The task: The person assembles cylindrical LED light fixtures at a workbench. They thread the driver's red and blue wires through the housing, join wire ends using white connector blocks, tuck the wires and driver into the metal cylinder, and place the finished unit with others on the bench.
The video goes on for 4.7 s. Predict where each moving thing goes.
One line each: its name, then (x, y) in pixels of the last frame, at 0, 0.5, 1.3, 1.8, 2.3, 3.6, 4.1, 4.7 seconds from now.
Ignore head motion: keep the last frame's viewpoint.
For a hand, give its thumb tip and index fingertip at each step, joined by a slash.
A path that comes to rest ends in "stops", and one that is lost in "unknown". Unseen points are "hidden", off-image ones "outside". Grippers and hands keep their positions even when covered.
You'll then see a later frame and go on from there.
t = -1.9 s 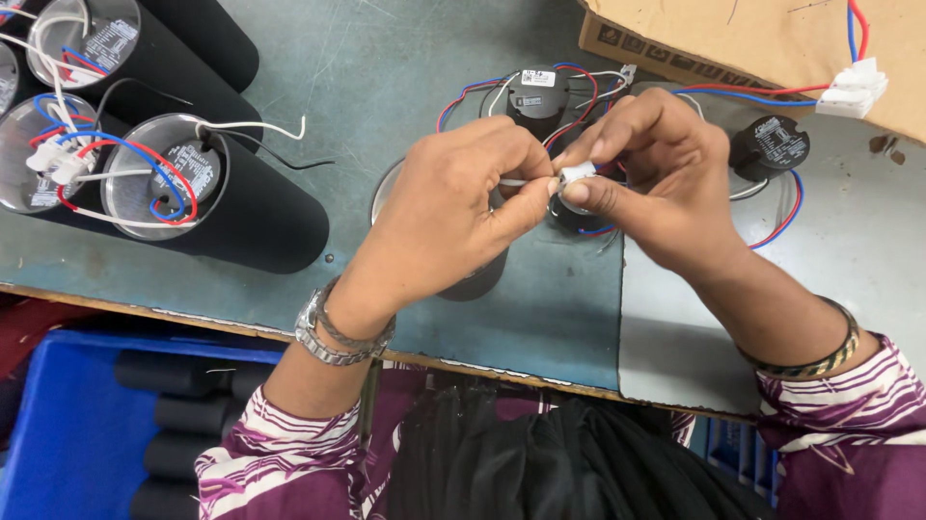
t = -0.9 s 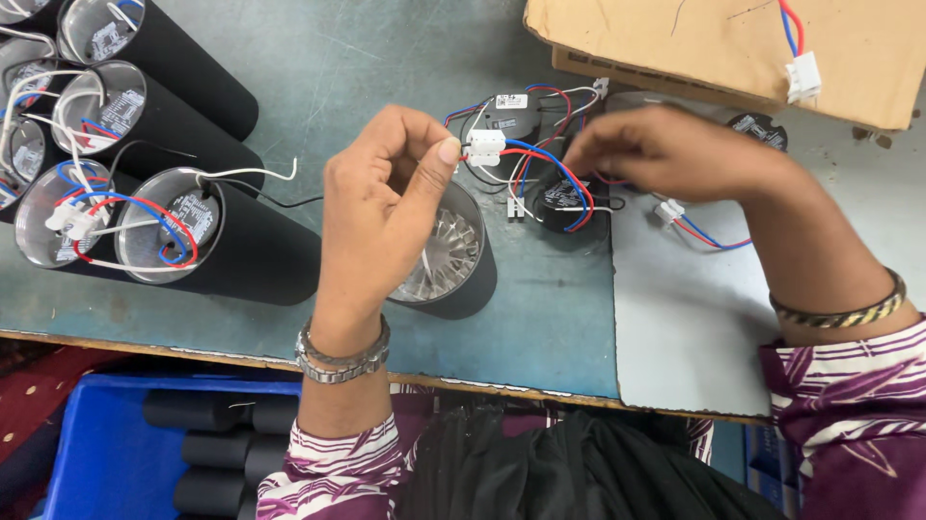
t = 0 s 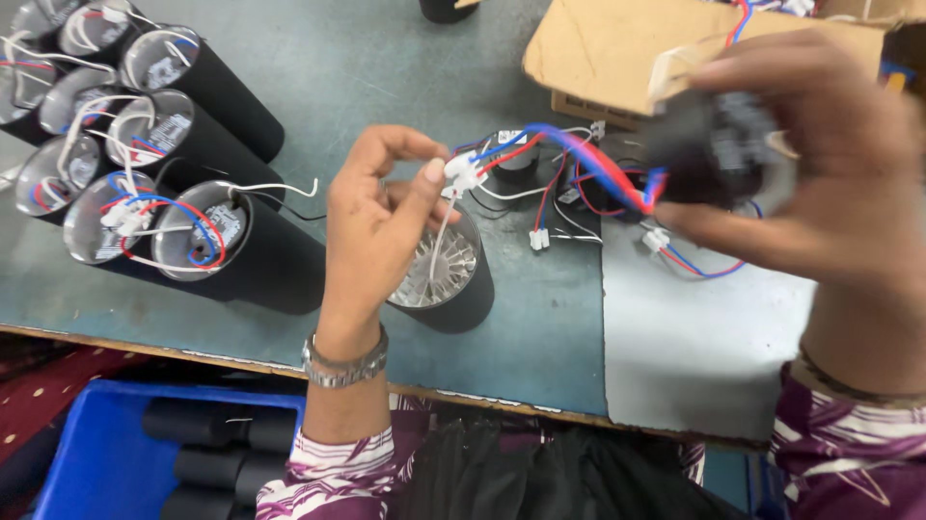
black cylindrical light housing: (443, 272) (445, 253) (521, 298) (540, 304) (542, 315) stops
round black LED driver with wires: (709, 147) (769, 137) (860, 121) (649, 268) (542, 287) (553, 312) (528, 283) (538, 299)
left hand: (432, 165)/(425, 157) (475, 225)/(463, 239) (434, 283)/(464, 282) (534, 302)/(537, 251) (499, 327)/(502, 263) (568, 306)/(555, 248) (562, 338)/(533, 228) (532, 351)/(461, 273)
right hand: (667, 206)/(710, 77) (831, 234)/(889, 109) (767, 235)/(867, 78) (634, 340)/(620, 240) (557, 330)/(542, 257) (568, 309)/(565, 270) (572, 313)/(556, 222) (540, 285)/(525, 232)

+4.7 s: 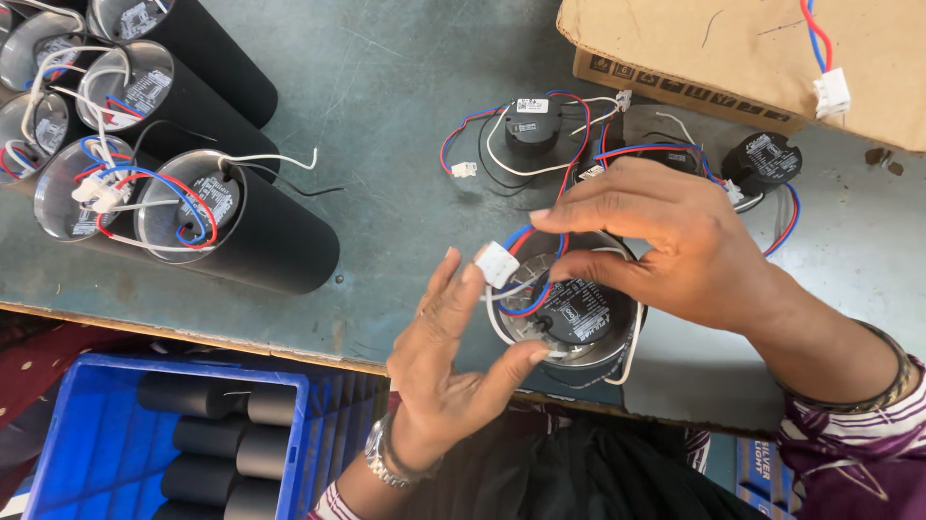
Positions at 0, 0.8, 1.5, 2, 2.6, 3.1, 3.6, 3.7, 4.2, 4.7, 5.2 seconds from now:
black cylindrical light housing: (569, 311) (566, 306) (565, 312) (566, 300) (553, 308) stops
round black LED driver with wires: (579, 308) (588, 306) (589, 292) (603, 278) (586, 298) (571, 309) (559, 308) stops
left hand: (549, 345)/(478, 264) (531, 317)/(511, 294) (547, 265)/(543, 254) (559, 243)/(559, 228) (524, 242)/(520, 237) (486, 285)/(506, 251) (478, 320)/(486, 280) (479, 336)/(485, 284) (534, 372)/(522, 345) (499, 354)/(489, 328) (488, 353)/(489, 330)
right hand: (560, 277)/(547, 220) (581, 272)/(562, 252) (603, 230)/(578, 224) (628, 290)/(574, 236) (615, 319)/(561, 259) (590, 365)/(543, 290) (573, 415)/(539, 337) (570, 418)/(543, 343) (562, 398)/(537, 342) (573, 390)/(521, 346) (586, 401)/(536, 349)

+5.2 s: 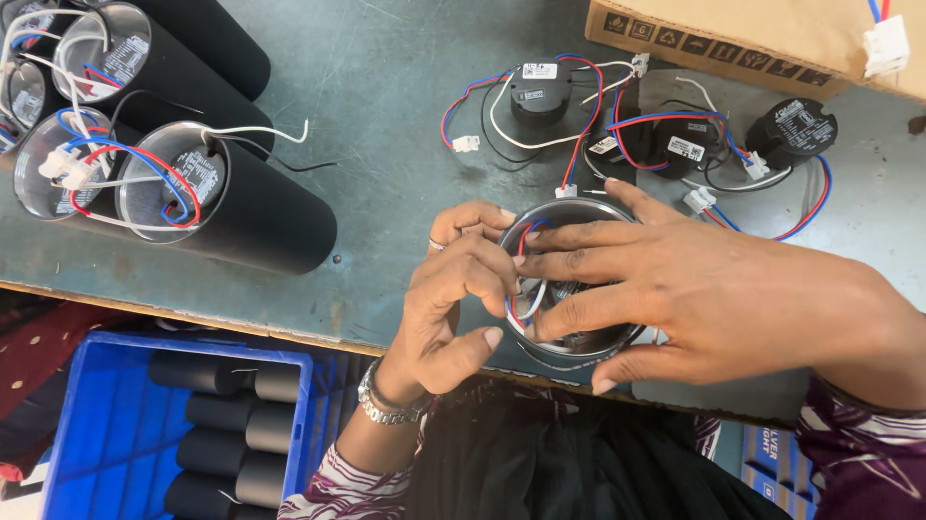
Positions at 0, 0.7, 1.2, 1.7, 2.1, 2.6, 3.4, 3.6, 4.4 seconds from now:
black cylindrical light housing: (569, 286) (570, 290) (551, 269) (311, 122) (240, 54) stops
round black LED driver with wires: (574, 296) (571, 297) (556, 275) (301, 87) (220, 6) stops
black cylindrical light housing: outside outside outside outside outside (412, 4) (380, 131) (383, 250) (428, 236)
round black LED driver with wires: (616, 130) (616, 130) (616, 130) (616, 130) (616, 130) (616, 130) hidden hidden (563, 279)
left hand: (495, 336)/(496, 312) (525, 349)/(525, 294) (570, 347)/(486, 238) (376, 134)/(350, 80) (313, 42)/outside unknown
right hand: (597, 387)/(545, 333) (575, 408)/(540, 339) (593, 408)/(537, 305) (733, 242)/(726, 123) (721, 251)/(701, 135) (721, 246)/(704, 124) (560, 153)/(542, 140) (512, 174)/(503, 138) outside

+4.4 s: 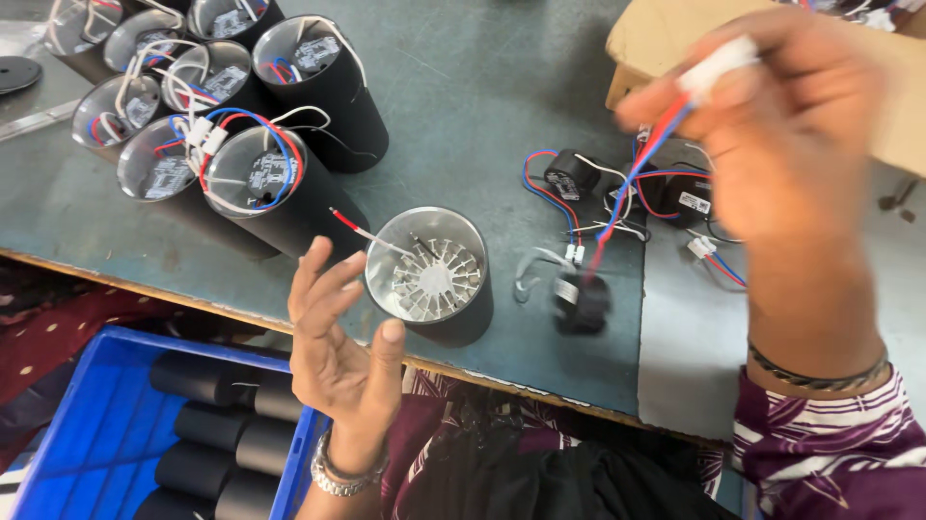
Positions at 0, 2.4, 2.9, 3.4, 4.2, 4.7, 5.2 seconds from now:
round black LED driver with wires: (582, 300) hidden hidden (631, 326) (631, 340) hidden hidden
left hand: (402, 311)/(361, 282) (401, 311)/(361, 269) (476, 271)/(483, 255) (495, 277)/(505, 269) (500, 291)/(491, 288) (507, 297)/(498, 290) (499, 304)/(491, 301)

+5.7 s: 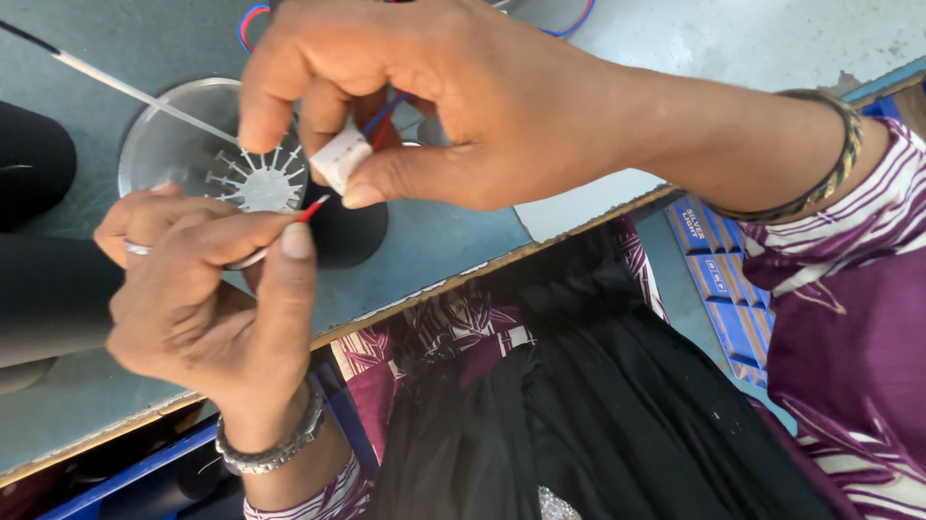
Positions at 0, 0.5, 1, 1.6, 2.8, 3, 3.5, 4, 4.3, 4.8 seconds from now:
round black LED driver with wires: hidden hidden (418, 131) hidden (426, 171) (429, 166) (430, 165) (432, 141) stops
left hand: (312, 232)/(297, 234) (332, 210)/(320, 208) (331, 222)/(319, 224) (277, 244)/(262, 258) (32, 212)/(31, 160) outside (47, 66)/(78, 68) (192, 49)/(195, 74) (210, 60)/(223, 75) (223, 64)/(233, 76)
right hand: (361, 197)/(288, 139) (391, 180)/(330, 120) (365, 188)/(301, 136) (295, 214)/(210, 172) (268, 170)/(222, 130) (227, 84)/(200, 41) (282, 54)/(256, 33) (310, 18)/(294, 3) (312, 12)/outside (315, 22)/outside

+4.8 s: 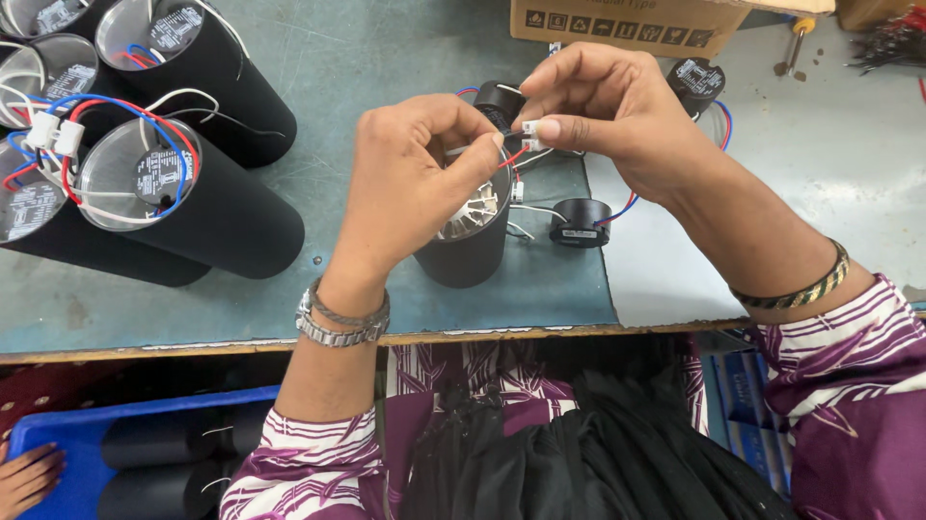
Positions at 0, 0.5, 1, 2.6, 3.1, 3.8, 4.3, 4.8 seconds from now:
black cylindrical light housing: (463, 220) (463, 220) (463, 220) (454, 234) (447, 226) (537, 267) (532, 274) (543, 282)
round black LED driver with wires: (580, 224) (576, 232) (562, 232) (714, 193) (712, 205) (726, 213) (552, 239) (552, 278)
left hand: (493, 139)/(489, 145) (455, 141)/(447, 160) (386, 123)/(389, 145) (440, 176)/(428, 160) (422, 174)/(479, 143) (525, 235)/(550, 191) (454, 217)/(452, 191) (591, 320)/(547, 201)
right hand: (541, 131)/(531, 94) (490, 144)/(484, 139) (596, 229)/(565, 162) (772, 158)/(717, 174) (773, 215)/(702, 147) (699, 263)/(750, 146) (533, 295)/(539, 197) (586, 277)/(592, 249)

